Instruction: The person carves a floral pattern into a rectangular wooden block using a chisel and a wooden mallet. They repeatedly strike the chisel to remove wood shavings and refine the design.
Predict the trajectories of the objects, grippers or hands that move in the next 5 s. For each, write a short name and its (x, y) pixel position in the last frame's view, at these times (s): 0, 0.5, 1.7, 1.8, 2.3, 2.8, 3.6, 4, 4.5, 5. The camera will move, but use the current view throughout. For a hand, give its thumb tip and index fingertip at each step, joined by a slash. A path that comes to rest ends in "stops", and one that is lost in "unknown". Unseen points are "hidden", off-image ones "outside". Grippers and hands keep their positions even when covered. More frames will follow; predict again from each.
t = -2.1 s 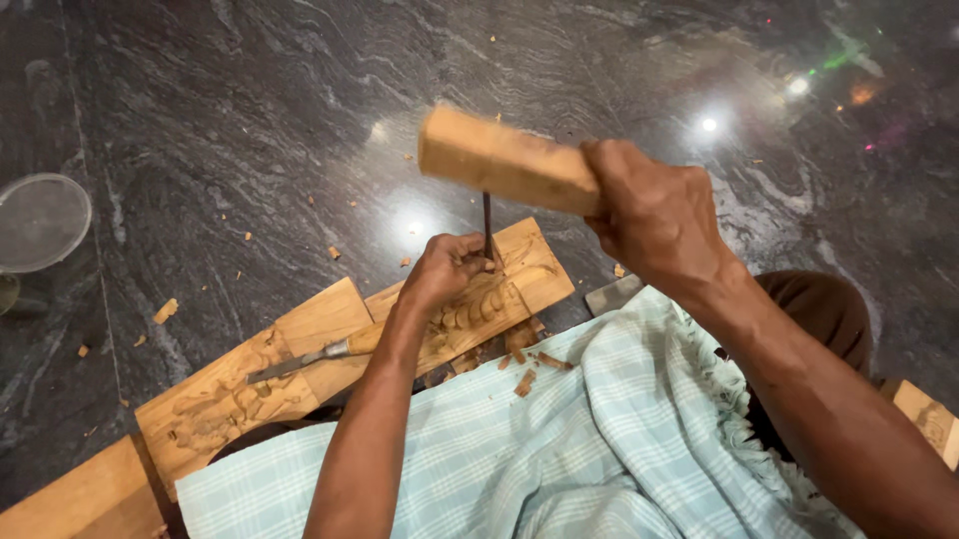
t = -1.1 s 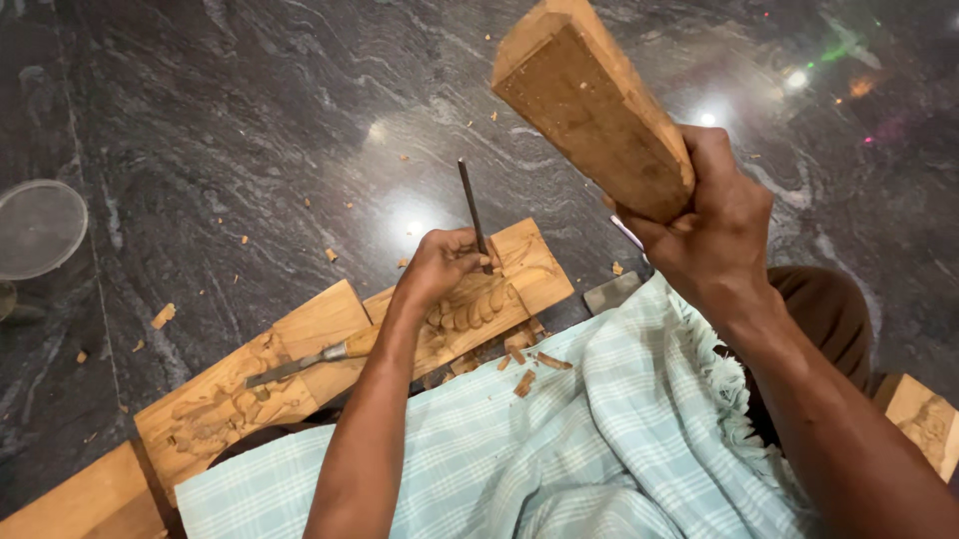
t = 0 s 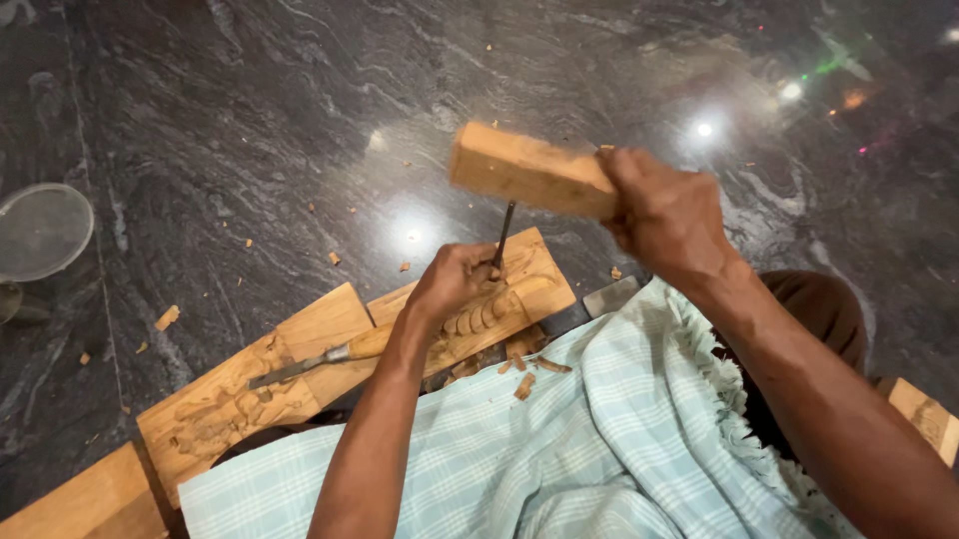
wooden block mallet: (536, 172) (544, 203) (619, 189) (620, 191) (633, 177) (612, 156) (616, 163) (627, 170) (636, 167) (634, 165)
thin all-metal chisel: (503, 237) (503, 249) (493, 187) (494, 188) (511, 205) (511, 221) (477, 209) (471, 210) (450, 196) (450, 196)
left hand: (490, 270)/(505, 256) (489, 274)/(494, 263) (485, 245)/(495, 246) (486, 244)/(496, 246) (487, 250)/(504, 249) (478, 258)/(499, 257) (474, 244)/(481, 234) (486, 248)/(488, 244) (475, 237)/(481, 240) (474, 234)/(478, 235)
right hand: (603, 190)/(619, 149) (614, 229)/(619, 185) (617, 258)/(648, 219) (618, 259)/(648, 221) (617, 247)/(659, 211) (600, 233)/(656, 152) (609, 237)/(664, 156) (615, 246)/(671, 165) stops

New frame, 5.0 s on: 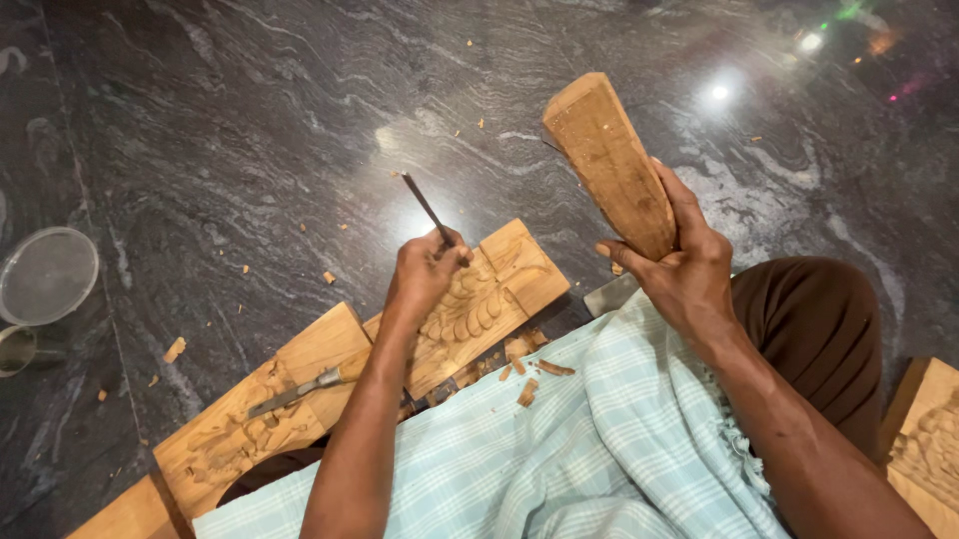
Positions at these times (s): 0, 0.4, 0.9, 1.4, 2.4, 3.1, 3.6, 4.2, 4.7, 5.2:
wooden block mallet: (611, 166) (615, 168) (620, 166) (620, 167) (517, 216) (494, 246) (568, 192) (576, 197) (549, 208) (550, 203)
thin all-metal chisel: (430, 213) (386, 240) (423, 256) (443, 266) (473, 262) (471, 264) (402, 247) (438, 250) (441, 251) (457, 251)
left hand: (459, 248)/(464, 249) (431, 241)/(429, 236) (463, 273)/(466, 267) (457, 277)/(469, 266) (467, 278)/(475, 269) (467, 275)/(475, 264) (443, 264)/(449, 257) (460, 273)/(470, 267) (460, 274)/(466, 265) (467, 275)/(472, 269)
right hand: (603, 249)/(654, 161) (605, 248)/(655, 164) (606, 248)/(654, 165) (607, 250)/(653, 170) (560, 272)/(578, 196) (558, 281)/(558, 219) (579, 272)/(617, 180) (584, 274)/(630, 186) (567, 284)/(615, 195) (572, 281)/(621, 195)

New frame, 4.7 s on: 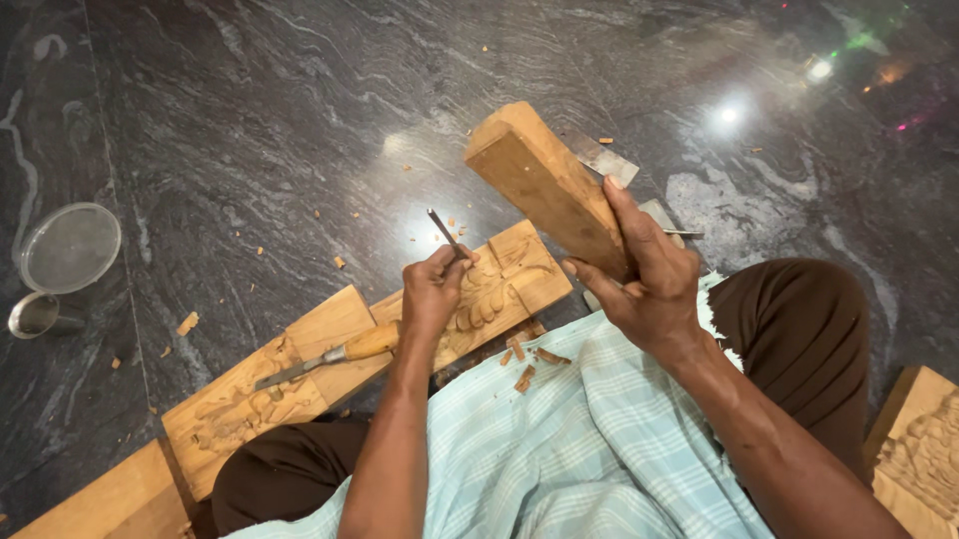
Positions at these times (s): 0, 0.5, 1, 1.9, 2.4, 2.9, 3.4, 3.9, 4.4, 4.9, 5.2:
wooden block mallet: (551, 190) (553, 184) (519, 204) (535, 210) (556, 203) (552, 205) (487, 216) (525, 191) (505, 205) stops
thin all-metal chisel: (448, 237) (463, 238) (471, 240) (430, 234) (428, 229) (439, 228) (464, 251) (436, 229) (448, 231) (453, 233) (463, 234)
right hand: (566, 264)/(613, 178) (570, 262)/(619, 177) (552, 268)/(571, 192) (564, 270)/(589, 198) (580, 269)/(608, 190) (579, 272)/(606, 192) (542, 267)/(540, 210) (569, 261)/(588, 185) (552, 269)/(569, 197) stops

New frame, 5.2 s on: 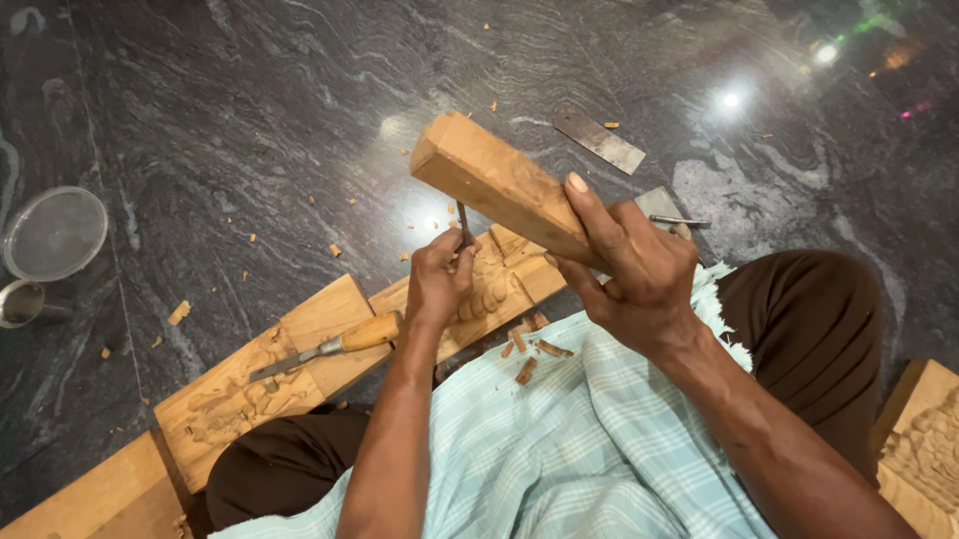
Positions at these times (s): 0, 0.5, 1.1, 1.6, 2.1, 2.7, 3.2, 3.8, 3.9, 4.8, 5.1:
wooden block mallet: (505, 189) (495, 203) (515, 204) (586, 172) (590, 173) (586, 174) (585, 176) (582, 177) (581, 178) (479, 188) (512, 205)
thin all-metal chisel: (463, 223) (471, 237) (445, 237) (384, 221) (389, 223) (432, 227) (436, 228) (431, 227) (431, 228) (465, 236) (476, 236)
left hand: (470, 248)/(472, 243) (470, 255)/(475, 247) (466, 254)/(470, 248) (430, 231)/(434, 220) (436, 233)/(439, 233) (457, 246)/(461, 245) (460, 246)/(464, 245) (458, 244)/(461, 245) (458, 244)/(462, 245) (469, 256)/(471, 247) (473, 258)/(473, 242)
right hand: (553, 261)/(572, 185) (559, 255)/(543, 191) (567, 259)/(566, 189) (596, 252)/(631, 166) (597, 250)/(633, 164) (595, 252)/(626, 168) (595, 253)/(626, 170) (593, 255)/(624, 170) (591, 254)/(623, 167) (549, 250)/(542, 181) (571, 265)/(571, 199)

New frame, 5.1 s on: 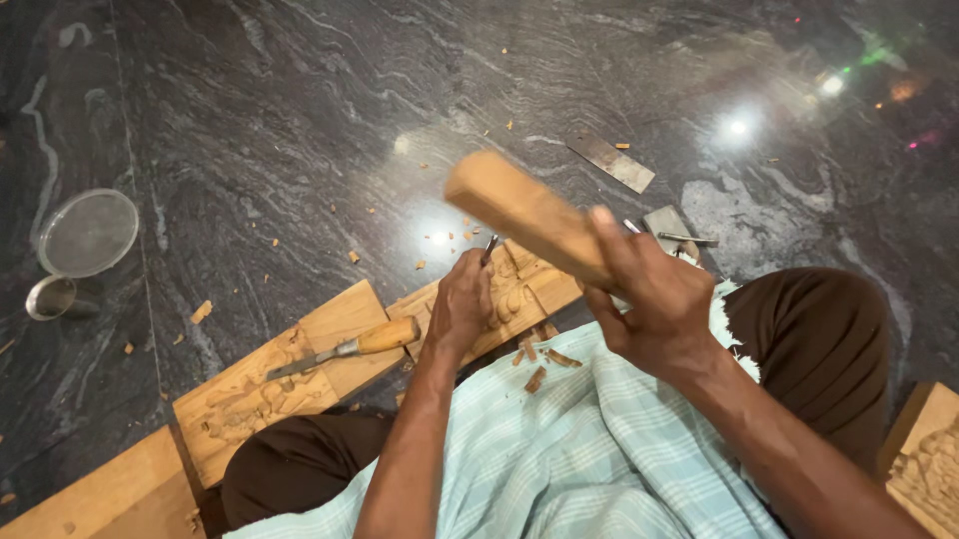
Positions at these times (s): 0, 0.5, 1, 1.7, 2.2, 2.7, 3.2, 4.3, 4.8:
wooden block mallet: (530, 219) (591, 199) (593, 197) (586, 202) (585, 205) (585, 206) (586, 187) (525, 182) (584, 177)
thin all-metal chisel: (490, 249) (401, 236) (425, 231) (432, 226) (437, 222) (436, 220) (446, 224) (418, 223) (402, 221)
left hand: (486, 269)/(487, 254) (437, 241)/(443, 242) (456, 245)/(461, 244) (457, 245)/(461, 247) (461, 244)/(464, 248) (459, 244)/(460, 248) (465, 246)/(463, 251) (453, 250)/(456, 252) (436, 237)/(442, 241)
right hand: (585, 278)/(589, 215) (591, 280)/(632, 195) (592, 279)/(630, 194) (590, 281)/(625, 196) (588, 283)/(623, 200) (589, 285)/(624, 202) (588, 276)/(636, 185) (574, 250)/(581, 171) (588, 261)/(628, 172)

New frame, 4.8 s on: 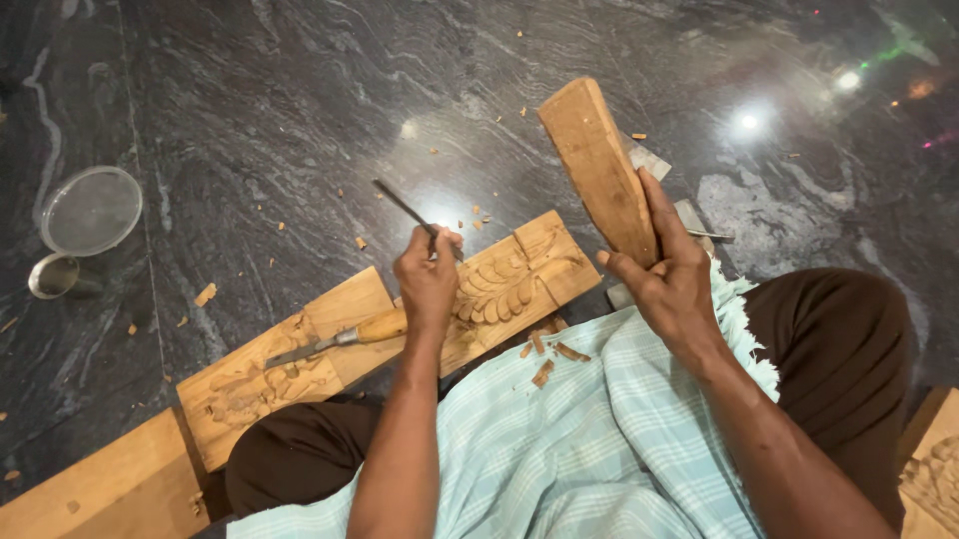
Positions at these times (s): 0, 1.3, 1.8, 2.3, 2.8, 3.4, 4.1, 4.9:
wooden block mallet: (601, 172) (583, 177) (593, 157) (520, 202) (601, 182) (633, 190) (593, 209) (594, 221)
thin all-metal chisel: (411, 213) (413, 214) (458, 216) (490, 235) (396, 209) (369, 212) (345, 206) (363, 199)
left hand: (446, 230)/(451, 234) (439, 235)/(442, 239) (474, 240)/(473, 243) (489, 251)/(488, 246) (426, 229)/(431, 227) (388, 211)/(391, 203) (371, 208)/(373, 203) (361, 232)/(345, 237)
right hand: (603, 258)/(646, 168) (597, 263)/(640, 170) (599, 251)/(660, 158) (585, 270)/(577, 193) (609, 263)/(642, 174) (615, 245)/(626, 234) (589, 270)/(595, 253) (575, 272)/(586, 266)

